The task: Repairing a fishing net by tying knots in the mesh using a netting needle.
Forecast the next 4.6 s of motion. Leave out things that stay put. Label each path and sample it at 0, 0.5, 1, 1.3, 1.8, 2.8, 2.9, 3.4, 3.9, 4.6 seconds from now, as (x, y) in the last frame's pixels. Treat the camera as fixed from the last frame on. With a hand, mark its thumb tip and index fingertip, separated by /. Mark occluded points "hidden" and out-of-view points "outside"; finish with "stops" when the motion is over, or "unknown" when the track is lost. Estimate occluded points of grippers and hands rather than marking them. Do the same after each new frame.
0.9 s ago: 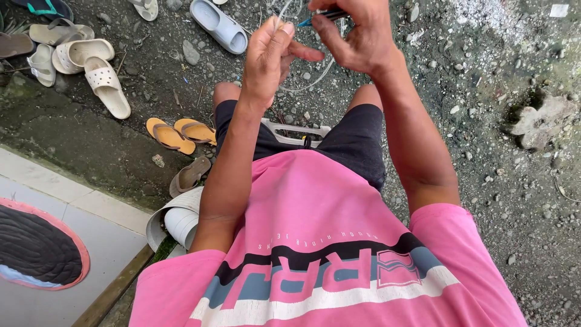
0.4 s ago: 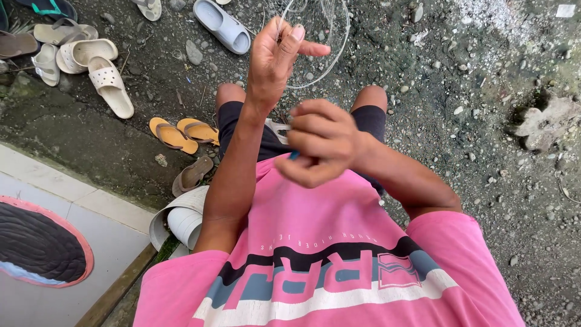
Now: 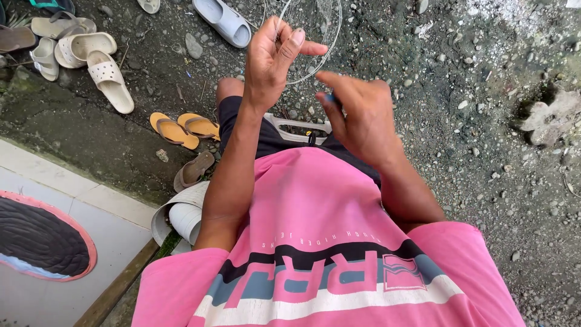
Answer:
blue netting needle: (331, 98) (364, 39) (314, 41) (332, 43) (276, 176) (321, 21) (324, 23) (338, 20) (333, 28) (375, 23)
clear nylon fishing net with cord: (310, 32) (298, 47) (298, 51) (302, 57) (314, 50) (305, 50) (305, 50) (298, 44) (285, 21) (285, 32)
left hand: (300, 34)/(286, 50) (279, 48)/(264, 52) (302, 59)/(283, 56) (305, 62)/(287, 58) (313, 59)/(283, 56) (289, 31)/(289, 48) (288, 32)/(289, 46) (297, 38)/(303, 36) (261, 31)/(242, 22) (244, 22)/(257, 39)
right hand: (319, 93)/(319, 77) (363, 42)/(358, 11) (316, 29)/(319, 34) (325, 41)/(328, 43) (260, 181)/(262, 189) (316, 18)/(318, 23) (314, 24)/(319, 24) (327, 24)/(329, 11) (325, 29)/(323, 18) (379, 26)/(376, 16)

